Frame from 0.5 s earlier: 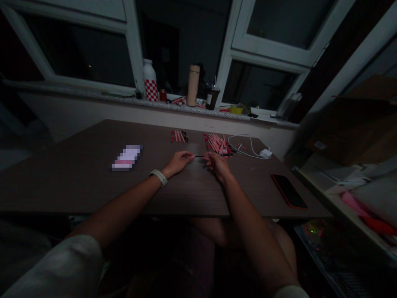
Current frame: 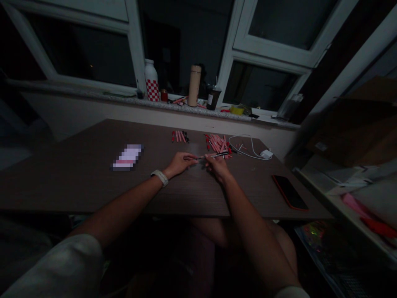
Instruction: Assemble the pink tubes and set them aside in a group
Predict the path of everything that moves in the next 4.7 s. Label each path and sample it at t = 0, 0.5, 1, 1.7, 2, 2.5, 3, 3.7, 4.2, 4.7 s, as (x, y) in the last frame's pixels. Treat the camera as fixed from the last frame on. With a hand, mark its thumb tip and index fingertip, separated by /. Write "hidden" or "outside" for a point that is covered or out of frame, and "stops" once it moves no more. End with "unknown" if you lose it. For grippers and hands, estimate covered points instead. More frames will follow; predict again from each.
clear pen with black ends: (210, 156) (210, 158) (207, 155) (206, 155) (205, 156) (203, 157) (201, 156) stops
left hand: (199, 162)/(198, 159) (199, 163)/(199, 165) (198, 159)/(197, 164) (196, 157)/(195, 159) (196, 157)/(194, 160) (197, 157)/(196, 157) (194, 153)/(194, 153) stops
right hand: (205, 155)/(205, 158) (200, 159)/(202, 160) (209, 151)/(207, 154) (211, 150)/(210, 152) (211, 150)/(213, 151) (209, 150)/(210, 156) (205, 153)/(207, 159) (200, 157)/(202, 164) stops

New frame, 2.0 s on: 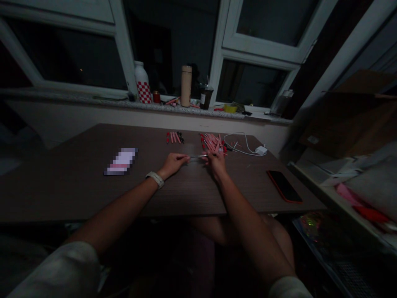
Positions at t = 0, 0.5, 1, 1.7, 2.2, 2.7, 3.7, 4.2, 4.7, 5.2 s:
clear pen with black ends: (200, 156) (198, 157) (196, 156) (195, 157) (194, 157) (194, 158) (192, 158) (194, 157) (198, 158) (200, 158)
left hand: (190, 157)/(190, 160) (191, 157)/(191, 157) (188, 153)/(188, 154) (187, 151)/(187, 153) (187, 152)/(188, 152) (187, 152)/(188, 151) (186, 152)/(187, 153) (192, 158)/(191, 159) (194, 165)/(192, 165) (193, 163)/(191, 164)
right hand: (206, 149)/(207, 151) (204, 149)/(205, 155) (199, 153)/(201, 159) (194, 157)/(197, 164) (195, 156)/(197, 162) (196, 155)/(197, 163) (193, 157)/(195, 169) (204, 150)/(205, 154) (204, 150)/(206, 153) (206, 150)/(212, 150)

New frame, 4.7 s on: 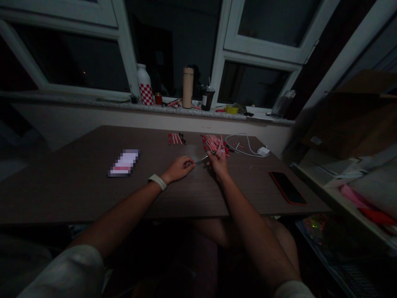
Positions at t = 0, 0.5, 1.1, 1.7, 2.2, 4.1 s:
clear pen with black ends: (201, 159) (203, 159) (203, 156) (205, 159) (177, 136) (172, 139)
left hand: (196, 166)/(195, 167) (195, 165)/(194, 165) (192, 157)/(190, 162) (195, 162)/(194, 169) (181, 136)/(176, 142) (196, 150)/(191, 156)
right hand: (207, 151)/(209, 154) (208, 152)/(215, 152) (208, 151)/(212, 151) (208, 152)/(213, 151) (208, 154)/(213, 152) (198, 156)/(198, 161)

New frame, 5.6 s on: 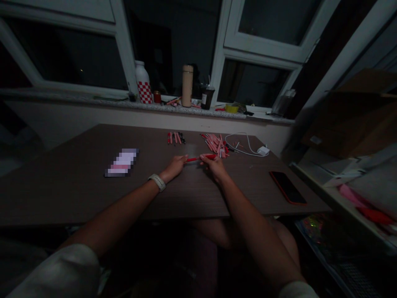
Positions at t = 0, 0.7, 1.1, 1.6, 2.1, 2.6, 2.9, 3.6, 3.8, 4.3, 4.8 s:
left hand: (188, 155)/(184, 164) (192, 156)/(189, 164) (191, 155)/(186, 164) (194, 160)/(191, 160) (193, 154)/(190, 164) (194, 157)/(191, 161) (193, 157)/(192, 163) (193, 160)/(191, 164) (193, 158)/(192, 164) (194, 157)/(193, 166) (192, 160)/(194, 166)
right hand: (200, 155)/(201, 157) (203, 152)/(201, 159) (200, 152)/(200, 160) (204, 150)/(203, 157) stops

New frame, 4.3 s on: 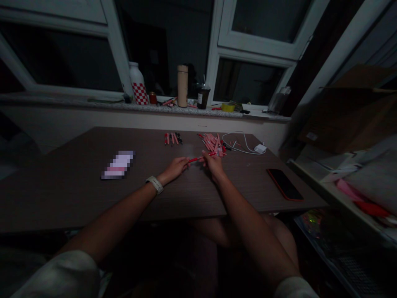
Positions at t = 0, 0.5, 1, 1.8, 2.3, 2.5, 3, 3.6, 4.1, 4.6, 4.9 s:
left hand: (191, 157)/(190, 166) (189, 160)/(191, 167) (189, 160)/(190, 166) (189, 157)/(187, 161) (188, 156)/(185, 160) (187, 158)/(185, 156) (188, 157)/(187, 158) (184, 161)/(184, 161) (186, 164)/(185, 164) (186, 161)/(185, 162) (182, 161)/(182, 160)

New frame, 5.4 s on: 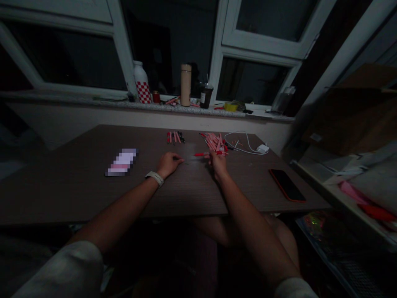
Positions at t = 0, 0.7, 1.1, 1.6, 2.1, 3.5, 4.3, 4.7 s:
thin red pen refill: hidden hidden hidden (192, 153) (191, 157) (191, 163) hidden hidden
left hand: (184, 160)/(182, 160) (181, 148)/(180, 147) (191, 159)/(191, 158) (185, 154)/(186, 153) (181, 156)/(180, 157) (194, 166)/(193, 164) stops
right hand: (210, 147)/(207, 155) (209, 148)/(207, 156) (206, 150)/(204, 157) (215, 149)/(213, 154) (218, 148)/(215, 154) (200, 153)/(202, 159) (200, 154)/(204, 150) (199, 154)/(208, 144)

